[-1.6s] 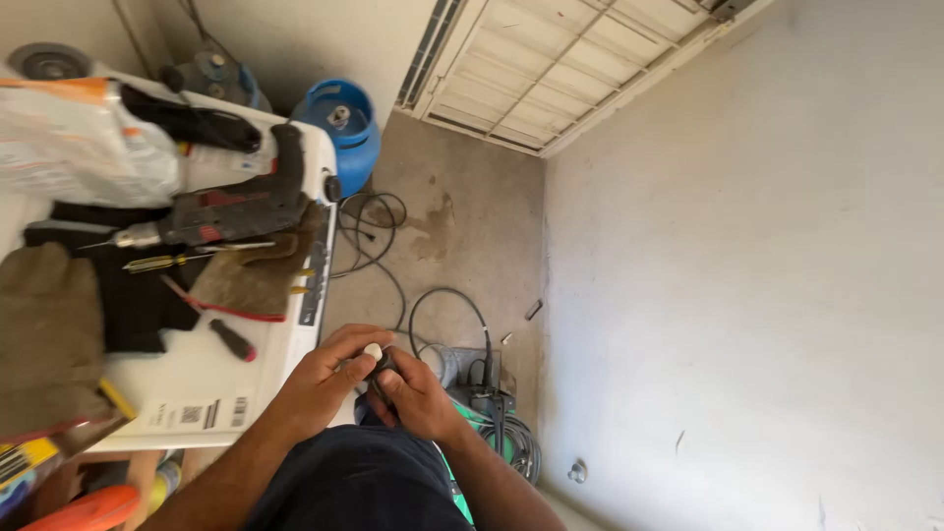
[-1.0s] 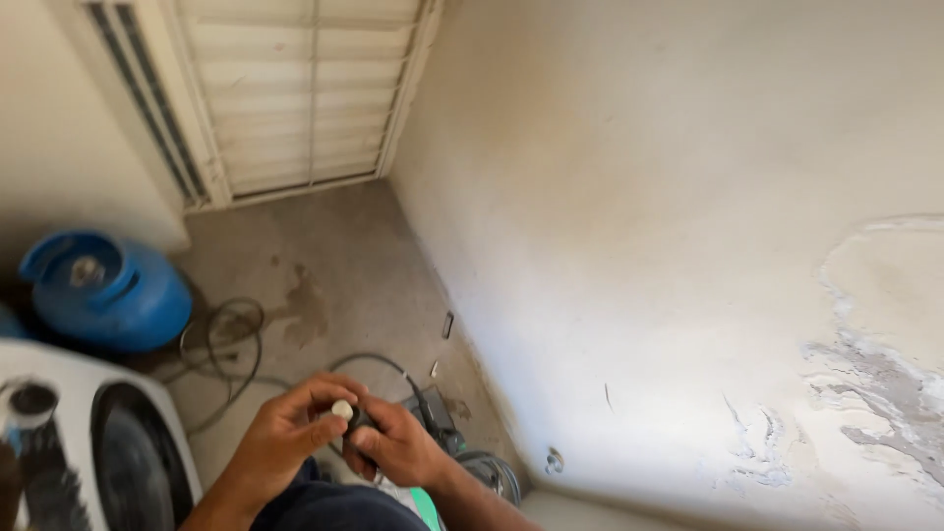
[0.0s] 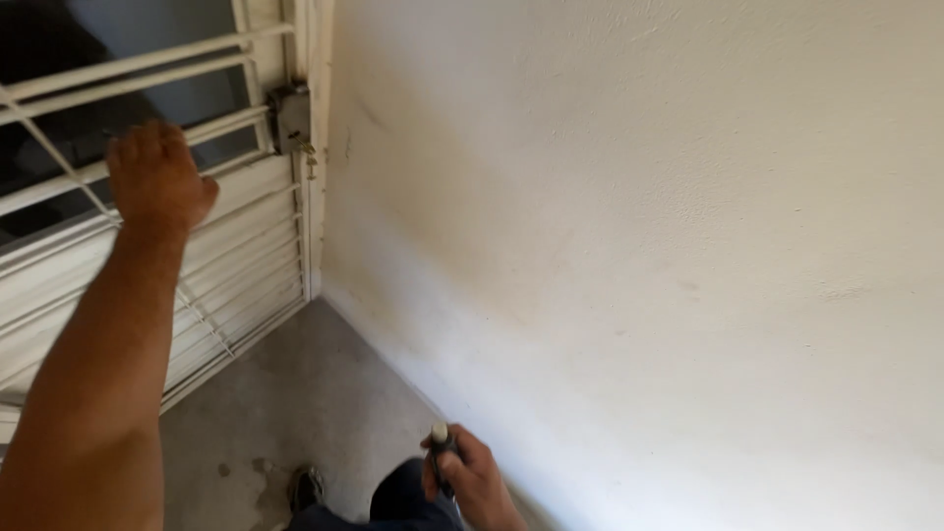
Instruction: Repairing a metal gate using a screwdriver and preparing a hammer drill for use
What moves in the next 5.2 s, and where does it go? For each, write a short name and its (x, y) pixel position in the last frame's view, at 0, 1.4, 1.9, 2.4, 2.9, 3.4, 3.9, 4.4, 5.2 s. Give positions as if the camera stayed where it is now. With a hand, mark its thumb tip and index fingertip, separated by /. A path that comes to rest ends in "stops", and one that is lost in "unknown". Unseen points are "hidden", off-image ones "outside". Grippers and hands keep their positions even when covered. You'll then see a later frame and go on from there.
small dark squeeze tube: (443, 457) (483, 399) (488, 428) (484, 432) (489, 425) (492, 419) (492, 403) (445, 359) (432, 352)
small white tube cap: (440, 432) (469, 389) (477, 401) (468, 425) (466, 425) (464, 425) (427, 411) (397, 404) (406, 399)
white barred metal gate: (155, 199) (272, 315) (261, 342) (352, 344) stops
left hand: (205, 183)/(168, 125) (365, 376)/(360, 374) (395, 387)/(393, 399) (471, 430)/(470, 418) (462, 419)/(454, 424) (475, 434)/(461, 405) (419, 410)/(430, 408) (404, 409)/(394, 404) (402, 407)/(391, 398)
right hand: (439, 452)/(425, 448) (482, 405)/(467, 399) (487, 419)/(473, 416) (485, 438)/(481, 445) (481, 439)/(471, 412) (487, 435)/(479, 409) (485, 416)/(481, 390) (440, 365)/(438, 348) (427, 358)/(429, 345)

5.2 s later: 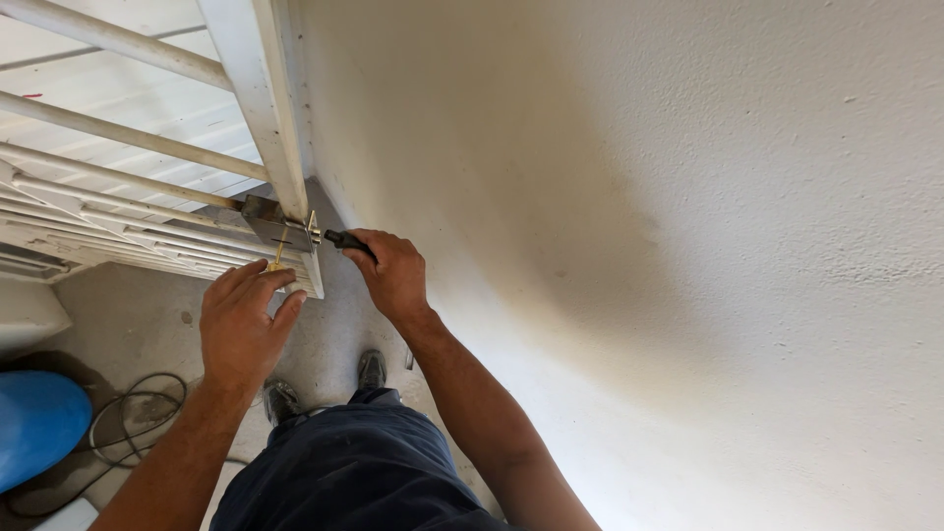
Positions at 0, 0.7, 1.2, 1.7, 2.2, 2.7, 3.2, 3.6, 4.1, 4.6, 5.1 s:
small dark squeeze tube: (351, 242) (348, 241) (346, 241) (344, 236) (354, 238) (356, 255) (378, 266) (397, 283) (390, 292) (366, 305) (349, 360)
small white tube cap: (286, 280) (295, 277) (288, 273) (284, 272) (285, 271) (287, 275) (286, 279) (314, 295) (326, 315) hidden hidden
white barred metal gate: (159, 180) (159, 180) (155, 184) (152, 183) (155, 182) (157, 186) (177, 188) stops
left hand: (300, 293)/(289, 279) (301, 277)/(288, 266) (299, 270)/(279, 263) (293, 267)/(276, 262) (293, 269)/(275, 262) (293, 272)/(275, 268) (298, 291)/(285, 271) (320, 308)/(313, 283) (317, 307)/(335, 296) (362, 326)/(370, 301) (367, 379)/(365, 342)
right hand: (343, 247)/(351, 233) (344, 245)/(349, 232) (347, 248)/(352, 234) (346, 244)/(350, 231) (344, 246)/(350, 228) (342, 263)/(355, 236) (365, 280)/(368, 255) (385, 296)/(386, 287) (387, 300)/(382, 295) (372, 320)/(378, 292) (373, 353)/(373, 340)

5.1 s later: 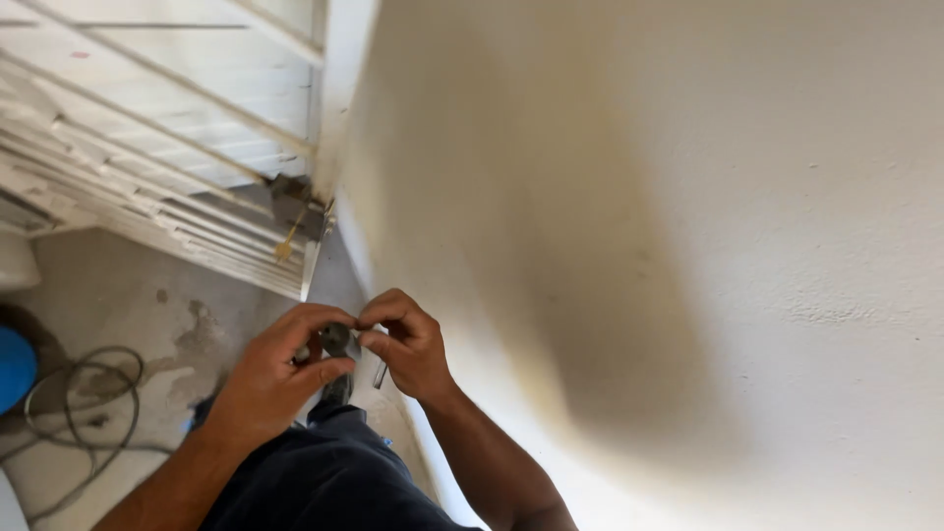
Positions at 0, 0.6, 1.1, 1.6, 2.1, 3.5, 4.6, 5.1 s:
small dark squeeze tube: (335, 341) outside hidden outside outside hidden outside (216, 468)
left hand: (349, 362)/(354, 326) outside unknown
right hand: (362, 334)/(363, 323) outside outside outside outside outside outside outside

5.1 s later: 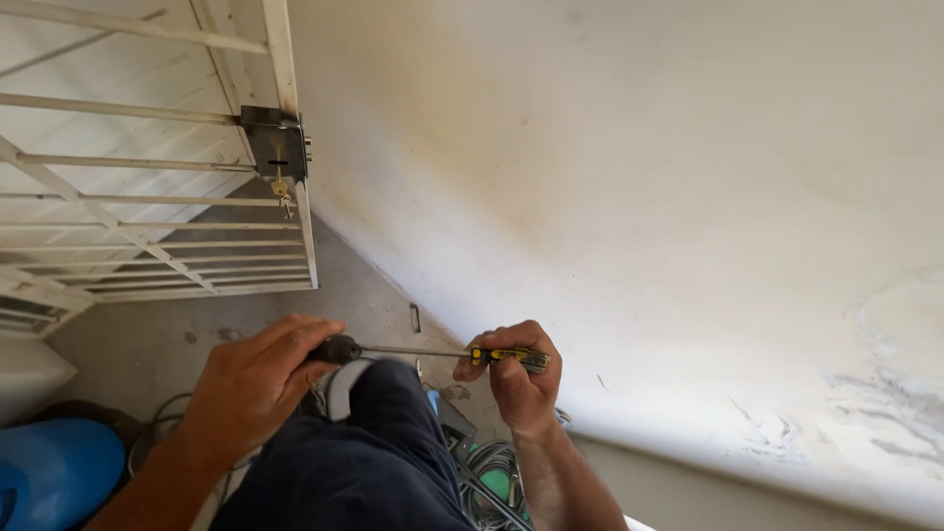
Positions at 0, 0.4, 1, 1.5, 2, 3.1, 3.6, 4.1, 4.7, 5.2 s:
small dark squeeze tube: (333, 350) (350, 263) (343, 217) (317, 229) (306, 229) (304, 219) stops
yellow and black screwdriver: (465, 355) (469, 246) (453, 198) (388, 218) (354, 213) (318, 224) stops
left hand: (335, 367)/(340, 326) (349, 279)/(349, 241) (360, 229)/(342, 204) (327, 239)/(308, 215) (312, 235)/(295, 218) (318, 228)/(299, 207) stops
right hand: (505, 361)/(491, 345) (506, 245)/(489, 239) (488, 193)/(472, 193) (417, 221)/(400, 210) (367, 229)/(356, 215) (322, 243)/(323, 225) stops

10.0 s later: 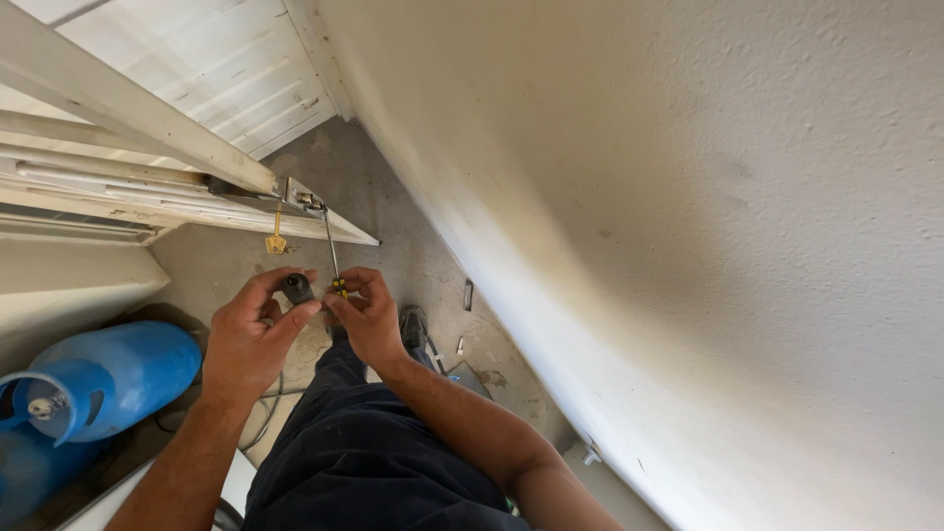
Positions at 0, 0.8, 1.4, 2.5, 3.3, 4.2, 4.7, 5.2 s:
small dark squeeze tube: (297, 289) (294, 289) (297, 288) (296, 291) (390, 310) (399, 343) (388, 363) (390, 363)
small white tube cap: hidden hidden hidden hidden hidden (322, 337) (325, 356) (332, 353)
yellow and black screwdriver: (335, 268) (353, 265) (344, 263) (348, 263) (427, 311) (457, 340) (447, 355) (442, 352)
left hand: (313, 303)/(298, 269) (310, 304)/(296, 271) (314, 302)/(299, 270) (312, 304)/(298, 271) (399, 322)/(391, 292) (321, 358)/(328, 309) (325, 374)/(325, 342) (324, 371)/(322, 330)
right hand: (336, 297)/(345, 276) (364, 283)/(354, 268) (352, 272)/(333, 267) (357, 271)/(341, 262) (395, 353)/(416, 308) (420, 369)/(425, 340) (409, 390)/(413, 355) (411, 389)/(412, 353)

